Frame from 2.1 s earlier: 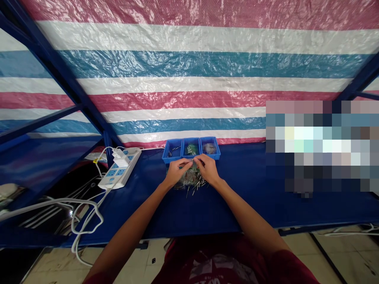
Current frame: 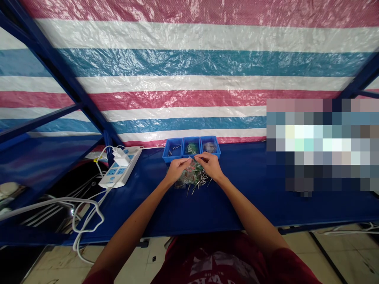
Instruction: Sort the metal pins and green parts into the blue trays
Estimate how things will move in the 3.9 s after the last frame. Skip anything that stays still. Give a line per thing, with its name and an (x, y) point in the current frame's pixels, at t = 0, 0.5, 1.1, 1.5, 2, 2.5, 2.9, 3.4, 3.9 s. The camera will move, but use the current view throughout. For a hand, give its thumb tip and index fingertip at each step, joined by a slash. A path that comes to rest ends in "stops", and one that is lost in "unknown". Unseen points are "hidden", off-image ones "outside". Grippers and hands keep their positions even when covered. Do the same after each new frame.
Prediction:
small clear plastic bag: (191, 164) (192, 163) (192, 164) (193, 164) (194, 163) (192, 161) (192, 160) (207, 146) (240, 151)
left hand: (192, 161)/(195, 161) (192, 160)/(195, 159) (192, 161)/(195, 160) (193, 161)/(196, 160) (194, 161)/(196, 160) (191, 158)/(194, 157) (190, 158)/(195, 157) (184, 155)/(186, 157) (190, 165)/(187, 166)
right hand: (196, 157)/(194, 159) (197, 156)/(195, 157) (195, 160)/(192, 162) (196, 159)/(195, 161) (196, 159)/(196, 161) (195, 161)/(191, 161) (195, 159)/(194, 158) (211, 148)/(211, 150) (208, 151)/(206, 152)

